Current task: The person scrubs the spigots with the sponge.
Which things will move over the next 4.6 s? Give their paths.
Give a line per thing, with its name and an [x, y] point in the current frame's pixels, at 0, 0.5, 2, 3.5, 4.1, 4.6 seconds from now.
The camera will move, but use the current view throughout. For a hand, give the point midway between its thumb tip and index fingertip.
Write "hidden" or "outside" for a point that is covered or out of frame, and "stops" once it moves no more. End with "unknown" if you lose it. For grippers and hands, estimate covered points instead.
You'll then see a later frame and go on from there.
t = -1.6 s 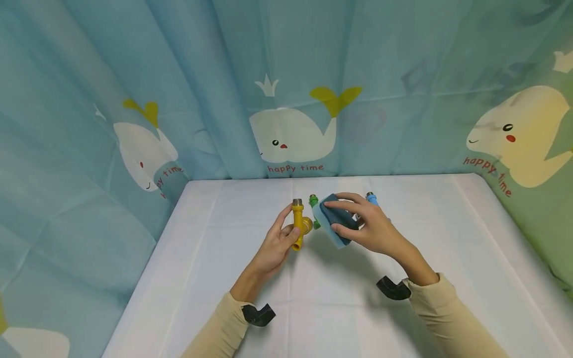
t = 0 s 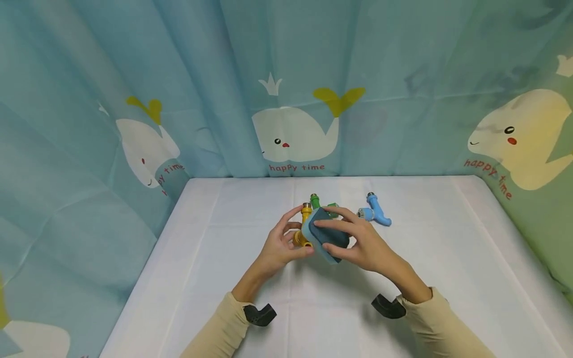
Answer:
yellow spigot: [303, 232] [302, 234] [302, 235] [300, 224] [292, 224] [280, 220]
blue sponge with dark grip: [326, 234] [325, 228] [325, 220] [326, 237] [345, 232] [383, 239]
left hand: [308, 228] [308, 230] [307, 230] [299, 222] [289, 221] [279, 217]
right hand: [320, 237] [318, 236] [316, 228] [319, 240] [342, 230] [382, 234]

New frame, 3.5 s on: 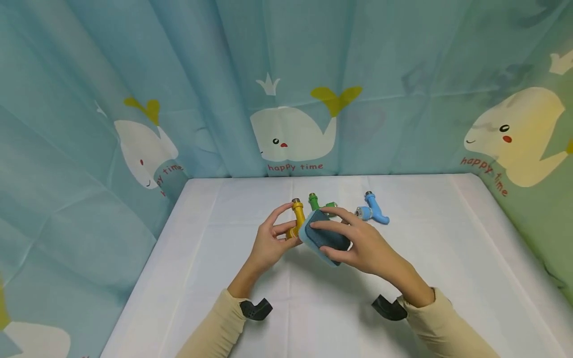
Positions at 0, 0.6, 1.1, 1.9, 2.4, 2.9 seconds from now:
yellow spigot: [299, 223] [291, 223] [279, 220] [281, 215] stops
blue sponge with dark grip: [325, 236] [343, 230] [381, 237] [391, 237] [409, 231] [425, 217]
left hand: [298, 221] [288, 220] [277, 217] [282, 211] [281, 203] [278, 208]
right hand: [318, 238] [340, 229] [380, 232] [390, 232] [408, 226] [423, 211]

